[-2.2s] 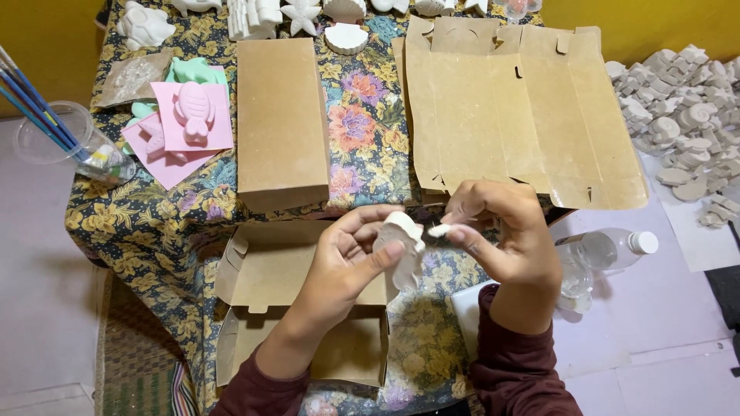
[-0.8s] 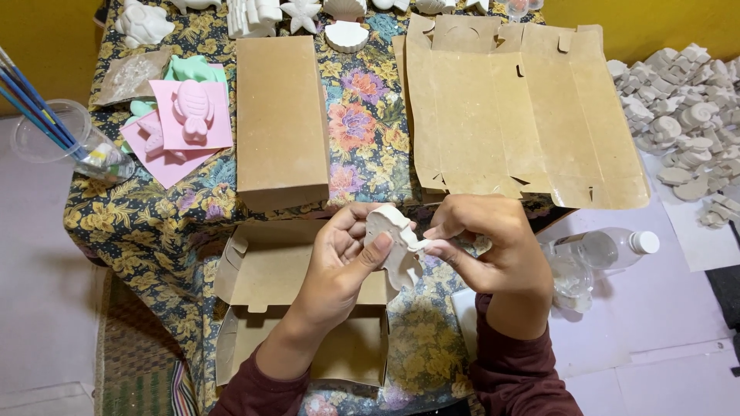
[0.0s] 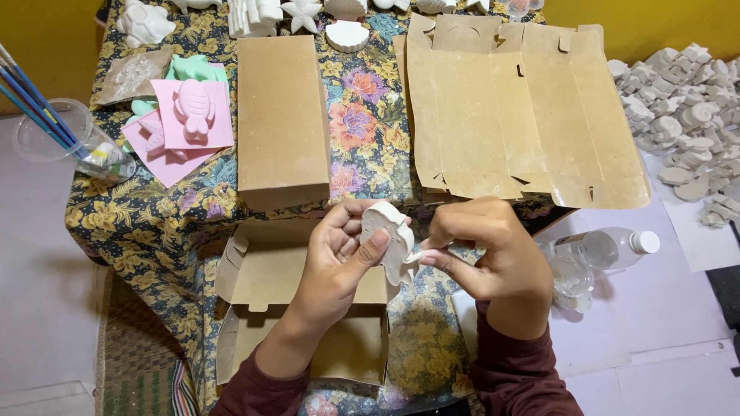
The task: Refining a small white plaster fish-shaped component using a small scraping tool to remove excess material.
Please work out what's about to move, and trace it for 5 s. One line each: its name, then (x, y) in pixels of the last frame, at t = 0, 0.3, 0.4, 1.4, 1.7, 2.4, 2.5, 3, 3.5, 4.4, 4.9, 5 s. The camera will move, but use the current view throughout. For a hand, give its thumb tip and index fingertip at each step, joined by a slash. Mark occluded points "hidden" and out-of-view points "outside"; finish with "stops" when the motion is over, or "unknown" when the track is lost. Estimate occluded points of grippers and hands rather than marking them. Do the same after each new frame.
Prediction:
white plaster fish: (390, 239) (389, 239) (388, 238) (389, 230) (400, 238) (390, 234) (390, 233) (379, 227) (384, 233) (376, 228) stops
small plaster-coated scraping tool: (421, 255) (420, 256) (419, 253) (460, 237) (470, 224) (434, 237) (432, 238) (444, 240) (430, 240) (431, 236) (425, 225) (421, 235)
left hand: (380, 231)/(381, 207) (380, 229)/(381, 205) (379, 228)/(380, 205) (384, 230)/(383, 201) (396, 228)/(412, 217) (384, 224)/(399, 213) (384, 223)/(399, 212) (374, 221)/(382, 206) (378, 226)/(386, 210) (371, 222)/(370, 202) (379, 223)/(366, 202) (380, 222)/(367, 200)
right hand: (419, 250)/(439, 259) (420, 251)/(444, 260) (416, 250)/(440, 258) (419, 254)/(446, 242) (465, 264)/(458, 227) (437, 231)/(451, 238) (434, 234)/(450, 241) (445, 237)/(462, 243) (431, 235)/(452, 244) (434, 234)/(450, 240) (429, 224)/(447, 233) (428, 234)/(442, 242)

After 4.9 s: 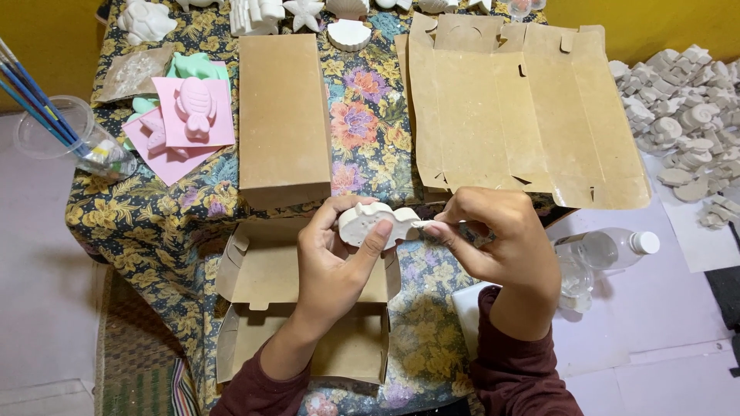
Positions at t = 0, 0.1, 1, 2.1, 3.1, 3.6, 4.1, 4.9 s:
white plaster fish: (377, 225) (375, 223) (416, 227) (404, 219) (409, 221) (411, 221) (410, 218) (405, 225)
small plaster-coated scraping tool: (428, 224) (424, 235) (473, 185) (423, 238) (422, 215) (432, 192) (430, 195) (436, 210)
left hand: (382, 223)/(369, 201) (382, 221)/(369, 199) (412, 246)/(428, 208) (416, 267)/(396, 183) (420, 267)/(402, 187) (422, 266)/(407, 186) (418, 262)/(403, 185) (413, 271)/(402, 189)
right hand: (431, 223)/(450, 233) (430, 233)/(444, 241) (451, 195)/(456, 173) (439, 249)/(455, 255) (438, 234)/(443, 231) (451, 210)/(458, 212) (449, 215)/(461, 221) (449, 223)/(472, 230)

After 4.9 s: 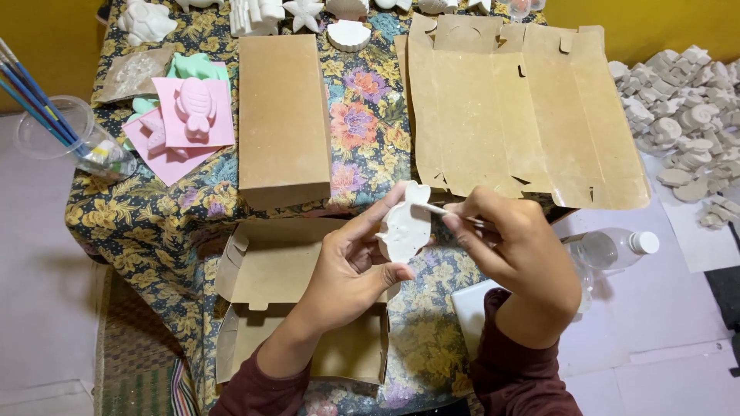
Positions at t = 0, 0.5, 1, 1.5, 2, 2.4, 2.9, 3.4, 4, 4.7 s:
small plaster-coated scraping tool: (437, 210) (428, 253) (430, 224) (429, 208) (420, 242) (420, 251) (426, 228) (434, 198) (463, 186) (487, 200)
left hand: (414, 272)/(403, 189) (418, 266)/(404, 187) (421, 264)/(403, 188) (422, 266)/(405, 188) (427, 271)/(411, 190) (427, 270)/(413, 190) (426, 272)/(410, 191) (424, 269)/(410, 191) (427, 269)/(421, 195) (421, 263)/(408, 198)
right hand: (450, 224)/(472, 231) (442, 259)/(455, 265) (439, 231)/(454, 241) (439, 220)/(460, 230) (432, 251)/(463, 254) (433, 257)/(463, 261) (439, 235)/(455, 243) (447, 210)/(467, 221) (450, 216)/(454, 176) (476, 233)/(468, 212)

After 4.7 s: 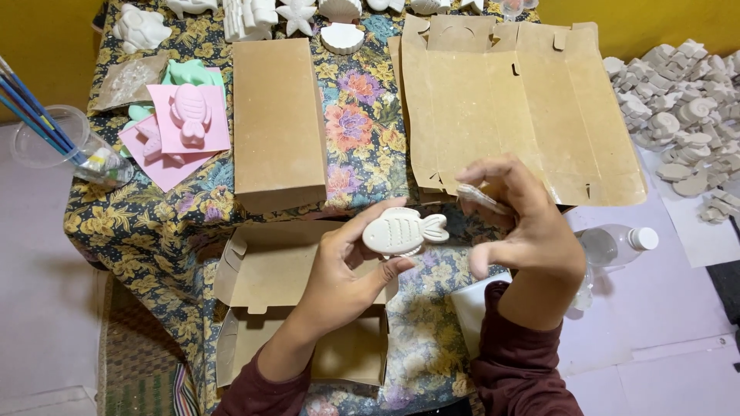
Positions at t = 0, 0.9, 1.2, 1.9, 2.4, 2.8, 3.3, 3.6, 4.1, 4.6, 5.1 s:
small plaster-coated scraping tool: (480, 199) (436, 230) (434, 237) (434, 239) (445, 236) (455, 243) (440, 236) (448, 233) (445, 238) (446, 237) (434, 257)
left hand: (415, 263)/(402, 199) (418, 262)/(388, 203) (415, 261)/(374, 227) (423, 266)/(377, 233) (425, 265)/(386, 229) (419, 270)/(375, 231) (423, 273)/(376, 230) (419, 274)/(373, 231) (419, 270)/(375, 228) stops
right hand: (469, 232)/(461, 212) (449, 240)/(458, 237) (446, 248)/(463, 247) (448, 248)/(485, 259) (461, 251)/(489, 259) (474, 257)/(496, 262) (456, 248)/(487, 262) (467, 245)/(488, 252) (462, 249)/(494, 260) (465, 249)/(488, 258) (451, 264)/(480, 270)

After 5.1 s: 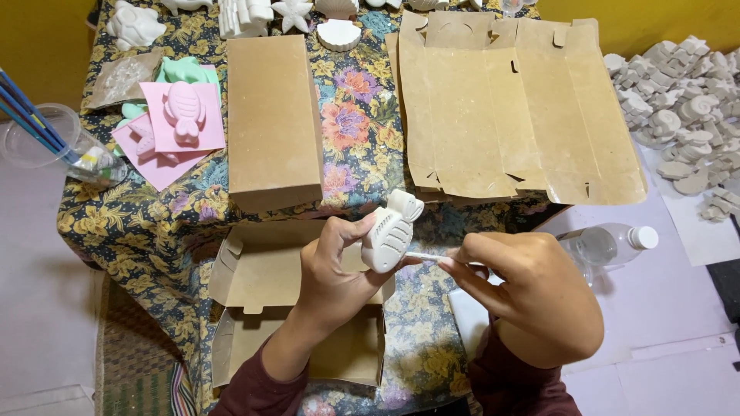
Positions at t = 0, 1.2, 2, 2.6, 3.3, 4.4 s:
small plaster-coated scraping tool: (430, 258) (419, 250) (430, 240) (421, 218) (423, 224) (423, 237)
left hand: (407, 267)/(367, 225) (411, 267)/(368, 228) (408, 263)/(363, 225) (410, 265)/(367, 228) (385, 265)/(400, 213) (402, 259)/(390, 205)
right hand: (448, 265)/(476, 271) (436, 260)/(471, 271) (446, 253)/(468, 256) (435, 235)/(450, 237) (454, 215)/(448, 214) (448, 241)/(444, 232)

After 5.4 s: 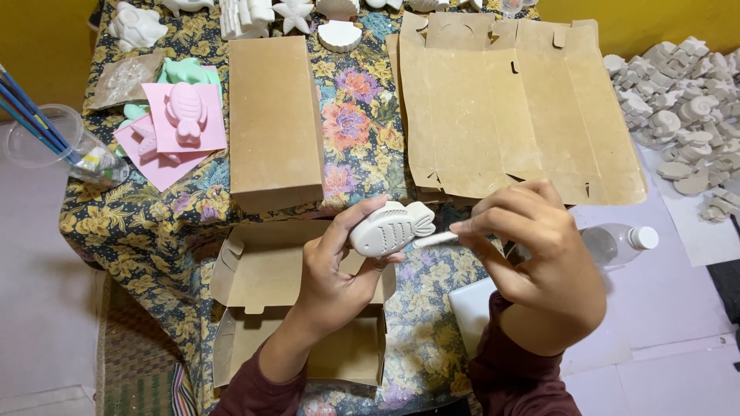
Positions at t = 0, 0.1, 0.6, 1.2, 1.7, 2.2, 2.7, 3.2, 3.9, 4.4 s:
small plaster-coated scraping tool: (437, 238) (442, 239) (441, 225) (443, 224) (453, 225) (449, 230) (445, 232) (448, 220) (440, 217) (427, 207)
left hand: (402, 254)/(379, 200) (401, 252)/(378, 202) (400, 254)/(374, 200) (404, 255)/(378, 203) (399, 258)/(384, 204) (402, 263)/(392, 208) (406, 264)/(397, 209) (401, 258)/(368, 205) (409, 263)/(377, 208) (403, 259)/(364, 206)
right hand: (460, 239)/(459, 236) (468, 238)/(464, 234) (469, 226)/(465, 219) (471, 226)/(469, 223) (482, 219)/(480, 222) (486, 222)/(471, 223) (483, 226)/(470, 229) (479, 214)/(477, 216) (466, 214)/(465, 212) (447, 220)/(457, 218)

